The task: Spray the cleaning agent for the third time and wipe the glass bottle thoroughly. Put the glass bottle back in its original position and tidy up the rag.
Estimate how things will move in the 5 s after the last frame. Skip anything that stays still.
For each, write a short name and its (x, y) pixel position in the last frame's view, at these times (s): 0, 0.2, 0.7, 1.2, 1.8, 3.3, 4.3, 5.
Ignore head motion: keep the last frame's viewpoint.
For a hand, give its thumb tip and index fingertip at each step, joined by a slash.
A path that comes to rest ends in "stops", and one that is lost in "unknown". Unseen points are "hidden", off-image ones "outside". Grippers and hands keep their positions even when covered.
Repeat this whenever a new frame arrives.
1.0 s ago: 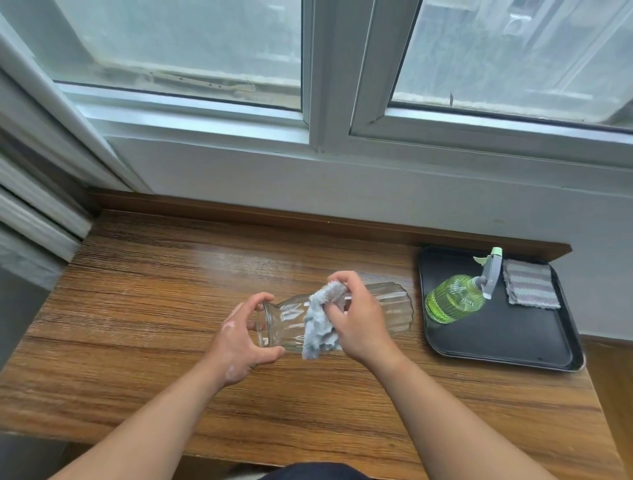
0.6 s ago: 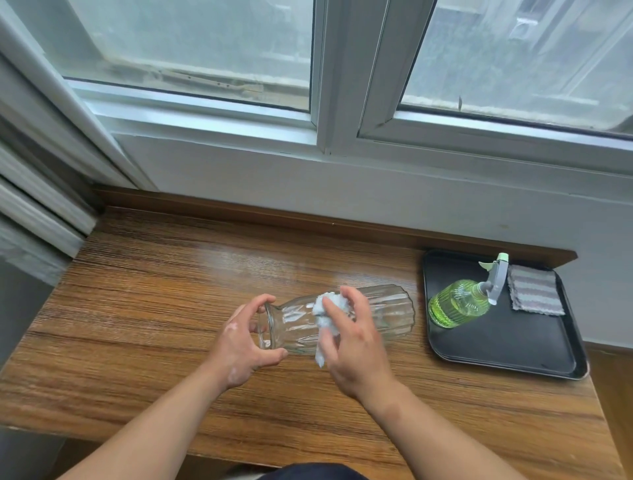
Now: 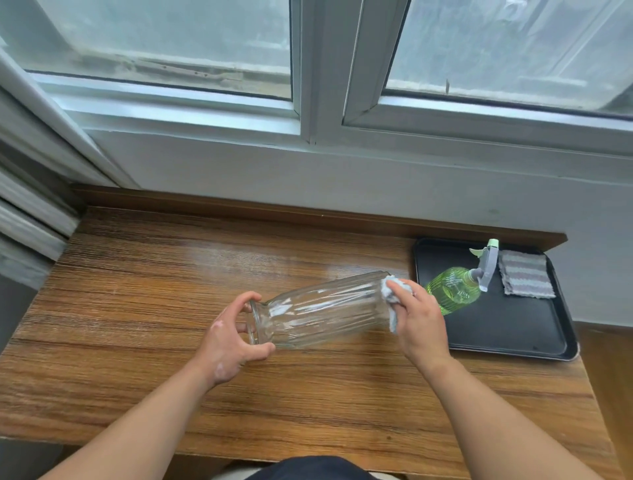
clear ribbed glass bottle: (321, 311) (324, 309) (337, 299) (338, 300) (317, 309) (363, 235) (349, 219) (348, 211)
light blue rag: (395, 297) (404, 295) (422, 349) (318, 300) (337, 316) (421, 333) (430, 307) (437, 273)
left hand: (277, 351)/(269, 299) (276, 349)/(266, 297) (294, 344)/(283, 296) (289, 335)/(282, 264) (273, 353)/(262, 295) (378, 231)/(406, 171) (361, 210)/(385, 146) (423, 303)/(427, 273)
right hand: (394, 306)/(388, 285) (408, 300)/(402, 282) (425, 352)/(419, 326) (327, 311)/(316, 283) (342, 328)/(333, 305) (415, 332)/(418, 304) (428, 309)/(434, 281) (476, 254)/(458, 247)

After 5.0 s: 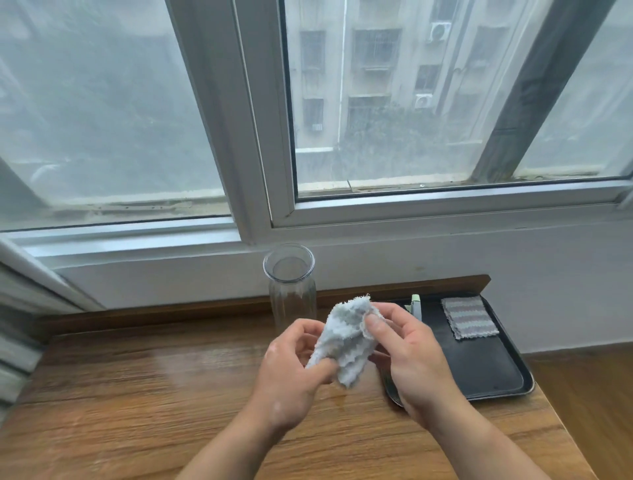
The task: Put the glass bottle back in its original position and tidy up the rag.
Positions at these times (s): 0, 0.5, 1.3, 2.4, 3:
light blue rag: (344, 338) (325, 345) (399, 439) (442, 358) (427, 320)
green spray bottle: (415, 311) (415, 311) (415, 311) (415, 311) (467, 254)
left hand: (339, 366)/(337, 340) (350, 370)/(332, 336) (392, 440)/(386, 409) (424, 367)/(376, 335) (410, 318)/(385, 292)
right hand: (369, 316)/(356, 314) (346, 339)/(333, 325) (418, 423)/(415, 408) (452, 372)/(436, 350) (437, 335)/(423, 312)

